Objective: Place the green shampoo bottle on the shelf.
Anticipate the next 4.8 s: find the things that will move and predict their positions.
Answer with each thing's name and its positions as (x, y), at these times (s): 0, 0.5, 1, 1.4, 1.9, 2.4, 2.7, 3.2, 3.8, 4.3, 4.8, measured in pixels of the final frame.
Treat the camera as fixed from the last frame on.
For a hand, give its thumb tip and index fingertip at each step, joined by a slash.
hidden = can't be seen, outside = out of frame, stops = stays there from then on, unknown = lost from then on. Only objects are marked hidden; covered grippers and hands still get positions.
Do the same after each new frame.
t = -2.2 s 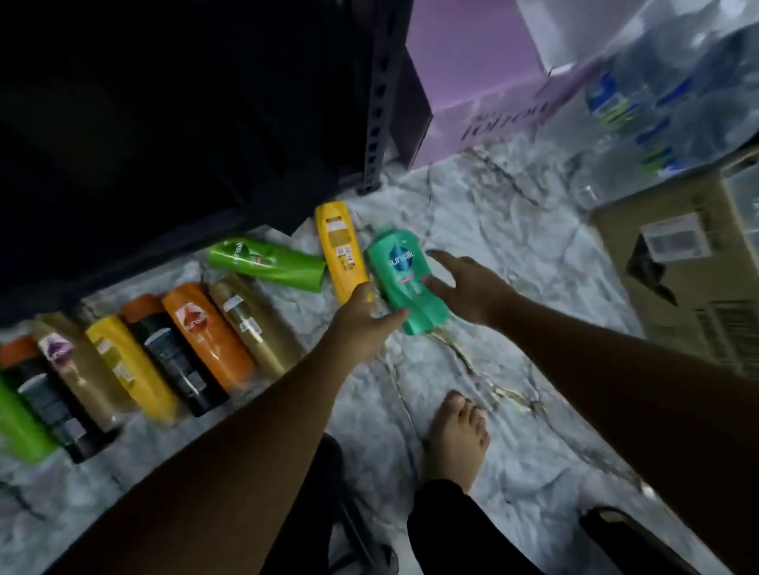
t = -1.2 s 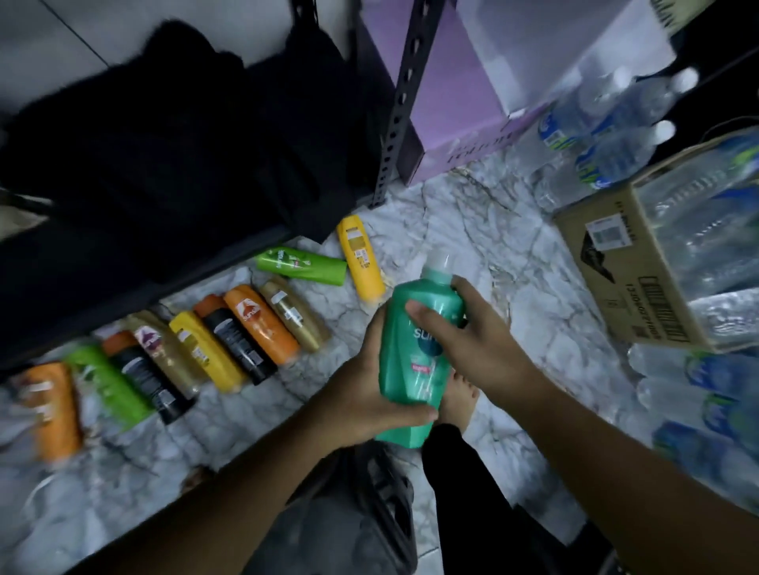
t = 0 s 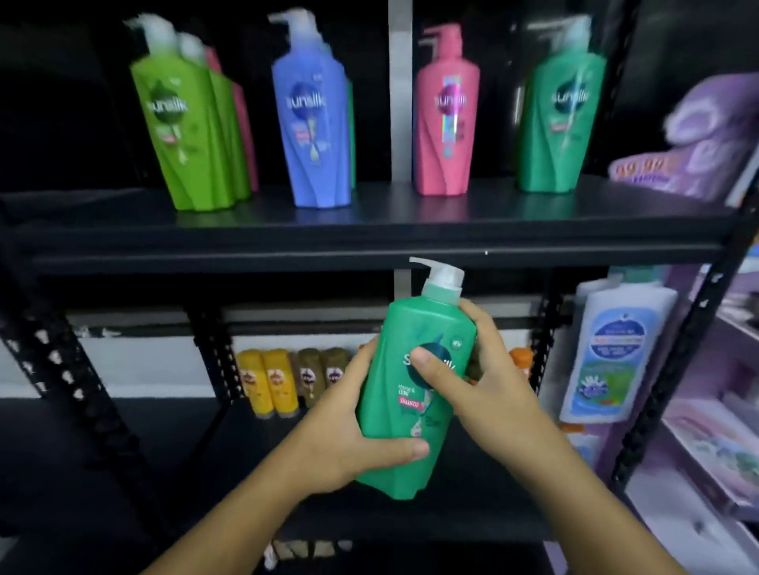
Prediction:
teal-green Sunsilk pump bottle: (415, 389) (413, 182) (439, 108) (448, 115) (456, 119) stops
left hand: (418, 444)/(406, 342) (427, 239)/(401, 139) (462, 154)/(425, 61) (455, 163)/(434, 68) (446, 184)/(438, 141) (440, 184)/(428, 148) (438, 182)/(425, 153) (439, 179)/(426, 156) (443, 174)/(423, 155) (439, 178)/(423, 164) (438, 178)/(422, 165)
right hand: (419, 360)/(439, 303) (408, 129)/(441, 59) (429, 51)/outside (447, 104)/(461, 61) (465, 172)/(472, 141) (463, 178)/(467, 149) (472, 171)/(477, 149) (467, 166)/(475, 155) (531, 137)/(571, 116) (540, 161)/(588, 128) (547, 154)/(602, 117)

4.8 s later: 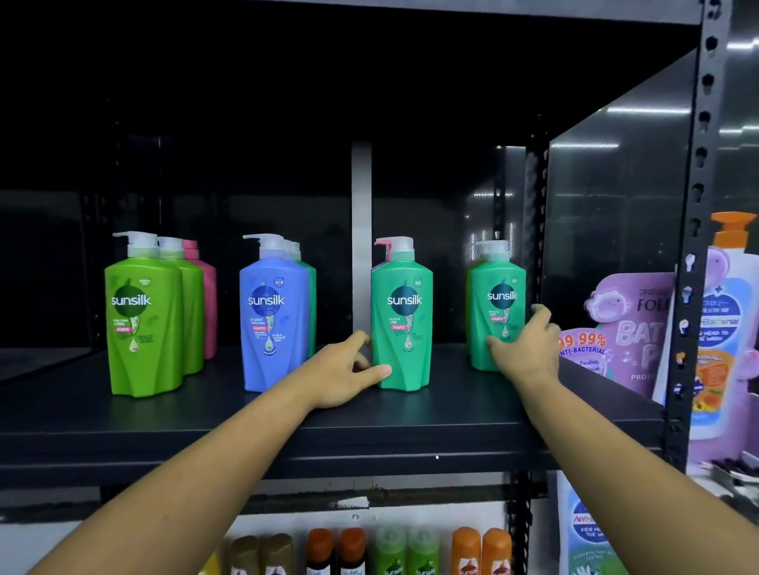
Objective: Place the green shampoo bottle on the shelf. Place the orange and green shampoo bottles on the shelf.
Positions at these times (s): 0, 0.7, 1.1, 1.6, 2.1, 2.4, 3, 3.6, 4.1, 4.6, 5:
left hand: (390, 369)/(376, 351) (358, 420)/(348, 420) outside/(321, 527) outside outside outside outside outside outside outside outside
right hand: (490, 342)/(531, 313) (375, 416)/(379, 415) outside/(331, 514) outside outside outside outside outside outside outside outside

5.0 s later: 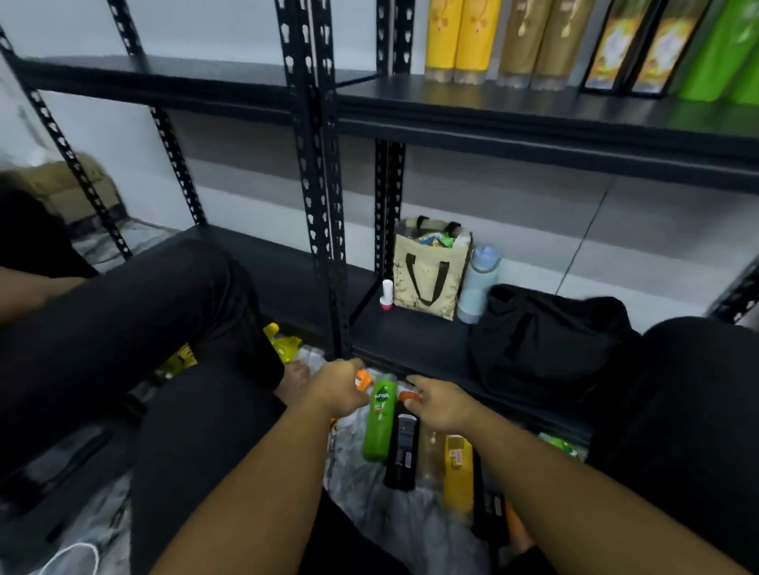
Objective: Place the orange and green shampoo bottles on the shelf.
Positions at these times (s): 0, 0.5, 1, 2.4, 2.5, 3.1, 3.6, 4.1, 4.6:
orange Sunsilk bottle: (359, 382) (359, 382) (359, 382) (346, 391) (346, 392) (351, 399) (353, 398) (415, 283) outside
lime-green Sunsilk bottle: (379, 418) (379, 418) (379, 418) (373, 401) (375, 400) (379, 404) (381, 404) (454, 297) outside
left hand: (368, 397)/(358, 377) (358, 406)/(348, 384) (344, 415)/(339, 381) (358, 409)/(353, 389) (357, 409)/(353, 388) (356, 411)/(351, 388) (359, 400)/(350, 376) (420, 245)/(415, 235) outside
right hand: (405, 402)/(406, 381) (391, 402)/(392, 387) (375, 389)/(384, 381) (366, 400)/(366, 376) (368, 401)/(368, 377) (379, 408)/(379, 388) (381, 398)/(382, 381) (455, 255)/(462, 242) outside

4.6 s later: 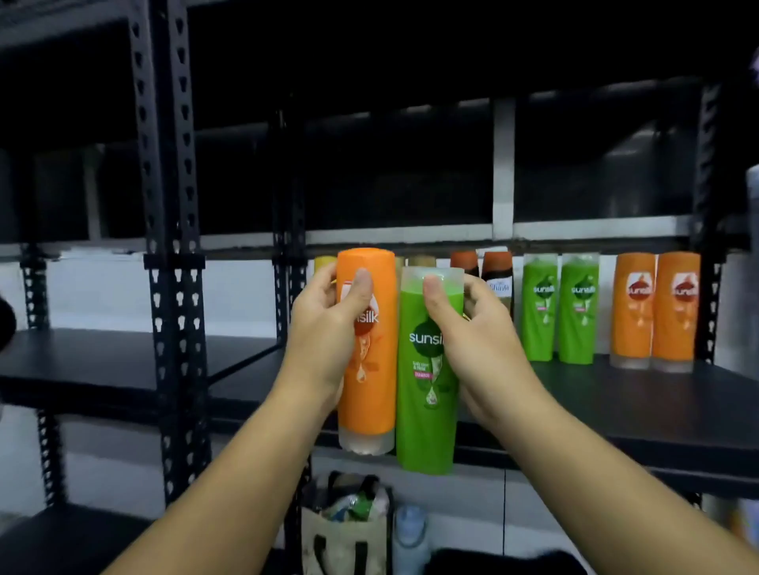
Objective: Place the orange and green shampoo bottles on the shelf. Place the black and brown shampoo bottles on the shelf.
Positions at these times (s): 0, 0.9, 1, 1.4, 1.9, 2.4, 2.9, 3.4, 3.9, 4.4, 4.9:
orange Sunsilk bottle: (366, 351) (384, 327) (378, 326) (330, 309) (322, 306) (319, 305) (319, 305) (317, 306) (317, 306) (317, 306) hidden
lime-green Sunsilk bottle: (428, 370) (428, 329) (419, 326) (364, 312) (354, 307) (350, 307) (348, 306) (347, 306) (347, 306) (347, 306) hidden
left hand: (367, 273)/(371, 267) (401, 341)/(377, 294) (395, 338)/(370, 295) (343, 322)/(329, 309) (326, 334)/(316, 307) (320, 338)/(311, 313) (318, 340)/(311, 322) (319, 351)/(306, 344) (336, 382)/(335, 370) (343, 524)/(351, 481) outside
right hand: (428, 273)/(429, 274) (421, 382)/(423, 350) (409, 378)/(413, 345) (356, 354)/(366, 336) (349, 349)/(358, 333) (352, 352)/(360, 332) (351, 350)/(363, 337) (354, 356)/(368, 358) (360, 392)/(359, 372) (363, 551)/(351, 493) outside

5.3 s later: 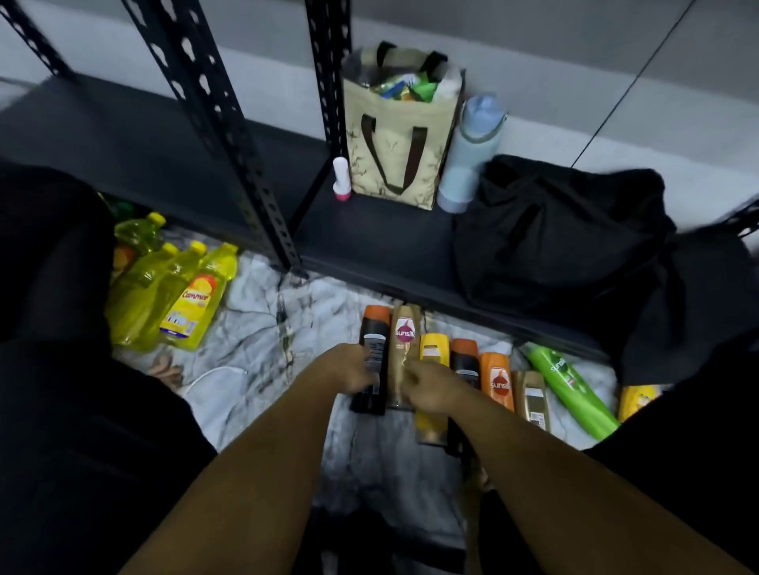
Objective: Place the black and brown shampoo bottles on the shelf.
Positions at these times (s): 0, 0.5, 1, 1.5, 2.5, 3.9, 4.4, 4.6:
black Shayla bottle with orange cap: (372, 359) (372, 357) (369, 369) (366, 391) (379, 331) (389, 20) hidden hidden
golden-brown Sunsilk bottle: (403, 356) (402, 350) (394, 357) (393, 374) (409, 339) outside hidden hidden
left hand: (375, 375)/(372, 368) (376, 365)/(364, 349) (366, 341)/(359, 358) (380, 375)/(356, 360) (384, 341)/(383, 316) outside unknown
right hand: (400, 381)/(407, 369) (401, 348)/(405, 341) (391, 369)/(405, 359) (382, 389)/(393, 372) (403, 350)/(403, 321) outside unknown

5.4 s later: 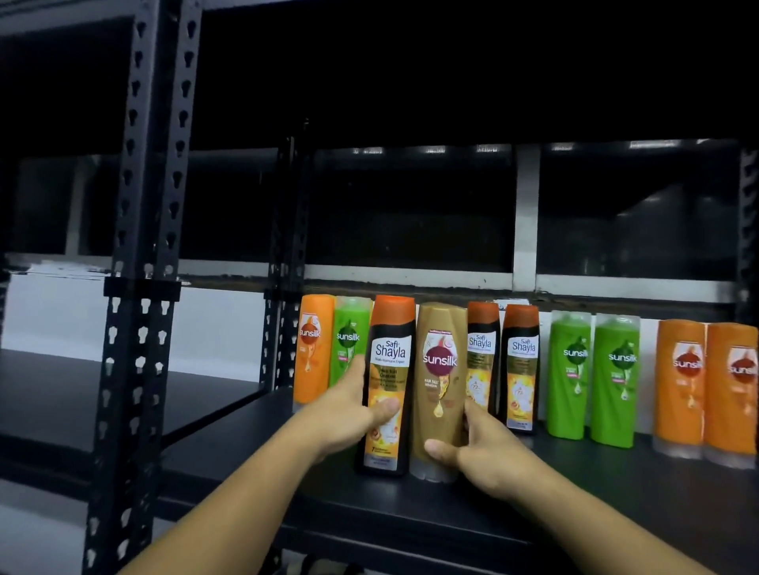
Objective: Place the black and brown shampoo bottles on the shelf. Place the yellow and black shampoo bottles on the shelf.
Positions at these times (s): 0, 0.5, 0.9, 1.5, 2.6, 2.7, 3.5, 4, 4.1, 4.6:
black Shayla bottle with orange cap: (388, 385) (400, 366) (399, 365) (395, 363) stops
golden-brown Sunsilk bottle: (439, 391) (439, 371) (438, 370) (435, 367) stops
left hand: (401, 400)/(388, 354) (406, 382)/(397, 367) (395, 413)/(389, 393) (395, 403)/(380, 387) (386, 421)/(370, 428) (396, 442)/(380, 445) (466, 500)/(448, 511) (467, 501)/(454, 499) (467, 503)/(457, 489) (465, 561)/(473, 518)
right hand: (423, 446)/(433, 411) (427, 414)/(433, 396) (436, 431)/(441, 397) (433, 425)/(446, 391) (438, 427)/(446, 424) (435, 455)/(442, 445) (506, 511)/(496, 492) (505, 509)/(492, 485) (507, 509)/(492, 485) (517, 557)/(498, 518)

